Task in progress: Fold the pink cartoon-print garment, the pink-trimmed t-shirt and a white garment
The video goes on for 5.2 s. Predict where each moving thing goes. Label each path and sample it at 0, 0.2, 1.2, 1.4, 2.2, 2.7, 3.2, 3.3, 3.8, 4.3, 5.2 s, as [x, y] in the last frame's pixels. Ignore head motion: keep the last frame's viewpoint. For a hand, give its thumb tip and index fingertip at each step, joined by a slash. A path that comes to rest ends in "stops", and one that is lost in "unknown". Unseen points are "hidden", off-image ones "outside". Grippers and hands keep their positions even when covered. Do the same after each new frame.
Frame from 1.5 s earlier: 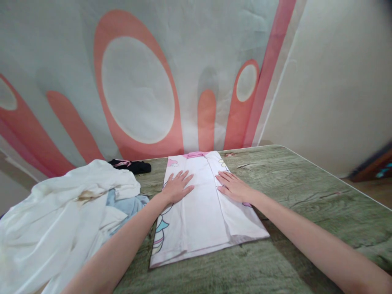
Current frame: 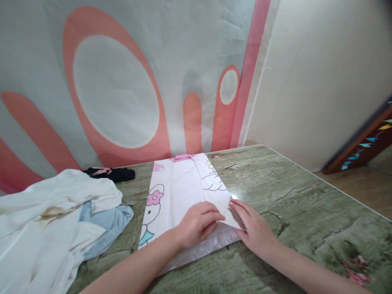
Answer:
pink and white cartoon-print shirt: [186, 198] [186, 197] [186, 199] [187, 199] [188, 196] [186, 194] [193, 206] [194, 207] [193, 207] [194, 207] [189, 205]
left hand: [218, 223]/[226, 220] [215, 224]/[224, 221] [214, 241]/[214, 239] [213, 240]/[216, 239] [215, 224]/[217, 205] [214, 225]/[212, 199] [201, 178]/[197, 170] [202, 176]/[195, 168] [206, 179]/[205, 175] [206, 182]/[207, 176] [169, 198]/[169, 186]
right hand: [241, 227]/[229, 206] [250, 226]/[235, 204] [245, 236]/[231, 215] [246, 228]/[234, 213] [235, 211]/[227, 195] [218, 207]/[213, 189] [216, 183]/[213, 173] [215, 182]/[210, 171] [218, 181]/[214, 172] [220, 183]/[213, 174] [205, 198]/[201, 182]

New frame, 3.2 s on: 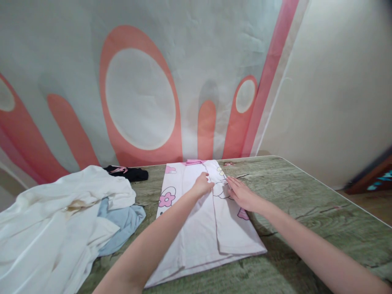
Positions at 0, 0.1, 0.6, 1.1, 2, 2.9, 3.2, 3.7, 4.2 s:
pink and white cartoon-print shirt: [205, 212] [205, 213] [204, 213] [206, 214] [201, 211] [200, 201] stops
left hand: [214, 185]/[210, 176] [215, 182]/[208, 173] [219, 185]/[218, 182] [219, 189]/[220, 183] [182, 202]/[182, 189] [166, 202]/[172, 196] [168, 204]/[173, 197] [169, 204]/[173, 197] [171, 207]/[176, 197]
right hand: [230, 191]/[227, 180] [228, 190]/[224, 178] [232, 189]/[227, 179] [234, 192]/[226, 181] [217, 206]/[214, 189] [188, 219]/[195, 223] [184, 232]/[192, 234] [186, 229]/[189, 233] [191, 228]/[185, 218]

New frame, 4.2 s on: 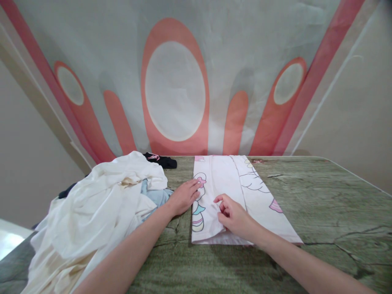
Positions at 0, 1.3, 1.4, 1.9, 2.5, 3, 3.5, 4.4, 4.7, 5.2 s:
pink and white cartoon-print shirt: [230, 193] [229, 199] [229, 199] [230, 199] [227, 198] [226, 197] [227, 197] [237, 199] stops
left hand: [199, 193]/[203, 185] [206, 209]/[208, 188] [205, 209]/[208, 190] [217, 223]/[219, 200] [219, 230]/[221, 202] [210, 185]/[208, 173] [213, 187]/[209, 174] [231, 237]/[231, 210] [215, 228]/[224, 209] [190, 235]/[208, 232]
right hand: [221, 216]/[215, 206] [216, 182]/[219, 184] [217, 183]/[219, 185] [217, 170]/[217, 172] [212, 163]/[214, 163] [209, 160]/[208, 156] [210, 169]/[208, 163] [260, 218]/[251, 198] [273, 216]/[260, 202] [309, 235]/[284, 228]

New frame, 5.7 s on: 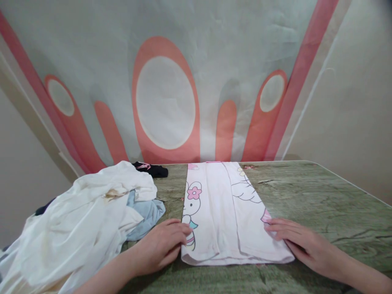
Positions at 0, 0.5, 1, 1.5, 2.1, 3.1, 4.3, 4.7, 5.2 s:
pink and white cartoon-print shirt: [222, 209] [224, 223] [225, 207] [221, 195] [223, 196] [221, 196] [221, 193] stops
left hand: [181, 247]/[191, 250] [172, 282]/[190, 280] [186, 202]/[189, 203] [193, 192]/[191, 182] [192, 195]/[194, 186] [192, 185]/[182, 175] [190, 179]/[190, 172] [234, 224]/[241, 208] [250, 235]/[251, 212]
right hand: [287, 244]/[273, 241] [306, 271]/[293, 271] [275, 209]/[269, 208] [256, 195]/[254, 188] [256, 195]/[252, 185] [250, 184]/[252, 180] [245, 177]/[248, 170] [250, 184]/[253, 176] [268, 214]/[264, 195]

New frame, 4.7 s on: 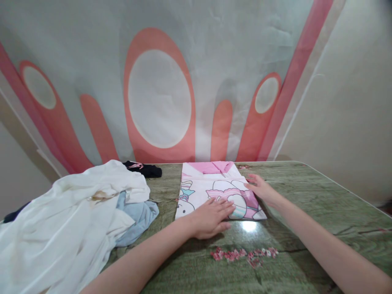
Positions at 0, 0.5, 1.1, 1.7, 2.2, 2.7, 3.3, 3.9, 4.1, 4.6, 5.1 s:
left hand: [230, 225]/[237, 209] [246, 236]/[246, 212] unknown
right hand: [245, 184]/[247, 176] [263, 214]/[259, 195] [260, 212]/[254, 195] [252, 206]/[248, 191] [226, 192]/[226, 180] [228, 193]/[226, 182] [241, 183]/[243, 175] stops

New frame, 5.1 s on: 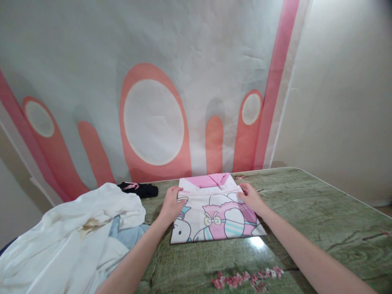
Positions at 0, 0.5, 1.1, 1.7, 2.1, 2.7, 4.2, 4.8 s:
left hand: [185, 201]/[185, 191] [223, 206]/[231, 191] [226, 225]/[238, 213] [232, 230]/[236, 211] [233, 230]/[235, 210] [234, 230]/[235, 211] [232, 229]/[236, 214] [235, 194]/[231, 193]
right hand: [238, 194]/[238, 186] [236, 209]/[229, 209] [227, 192]/[226, 194] [224, 191]/[225, 191] [223, 190]/[225, 194] [226, 190]/[223, 191] [228, 187]/[225, 182] [247, 189]/[241, 190]

